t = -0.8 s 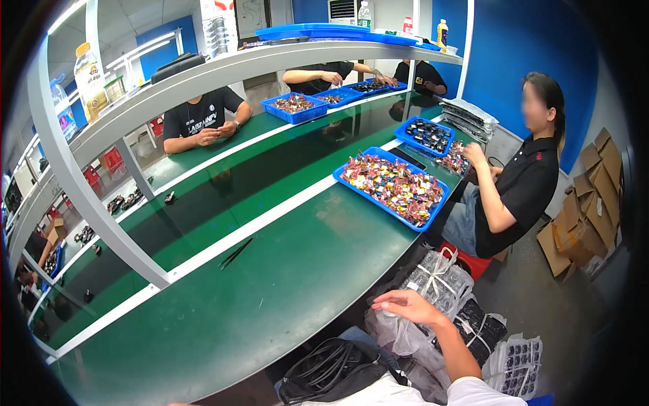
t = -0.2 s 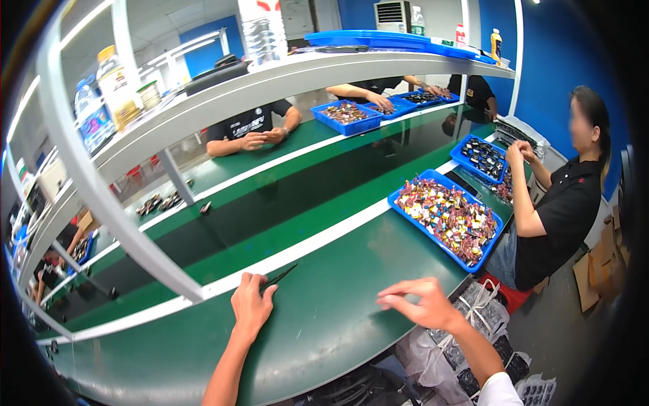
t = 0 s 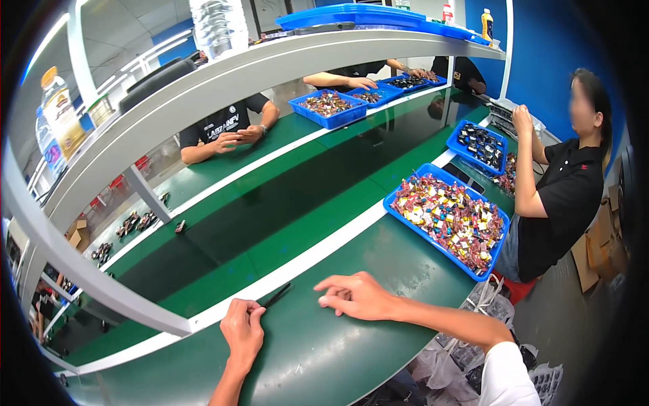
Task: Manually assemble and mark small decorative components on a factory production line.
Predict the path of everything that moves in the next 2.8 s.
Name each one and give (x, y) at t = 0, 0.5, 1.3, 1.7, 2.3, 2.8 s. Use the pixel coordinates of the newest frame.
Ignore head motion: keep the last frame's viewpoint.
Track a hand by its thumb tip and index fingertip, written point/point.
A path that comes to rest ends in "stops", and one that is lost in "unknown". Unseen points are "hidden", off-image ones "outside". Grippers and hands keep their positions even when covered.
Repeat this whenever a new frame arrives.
black tweezers: (271, 299) (298, 279) (308, 278) stops
left hand: (260, 309)/(256, 311) (296, 294)/(291, 293) (294, 298)/(293, 299) stops
right hand: (326, 300)/(319, 290) (300, 288)/(291, 286) (303, 288)/(305, 287) (303, 292)/(305, 288) (306, 290)/(308, 289) (306, 291)/(321, 295)

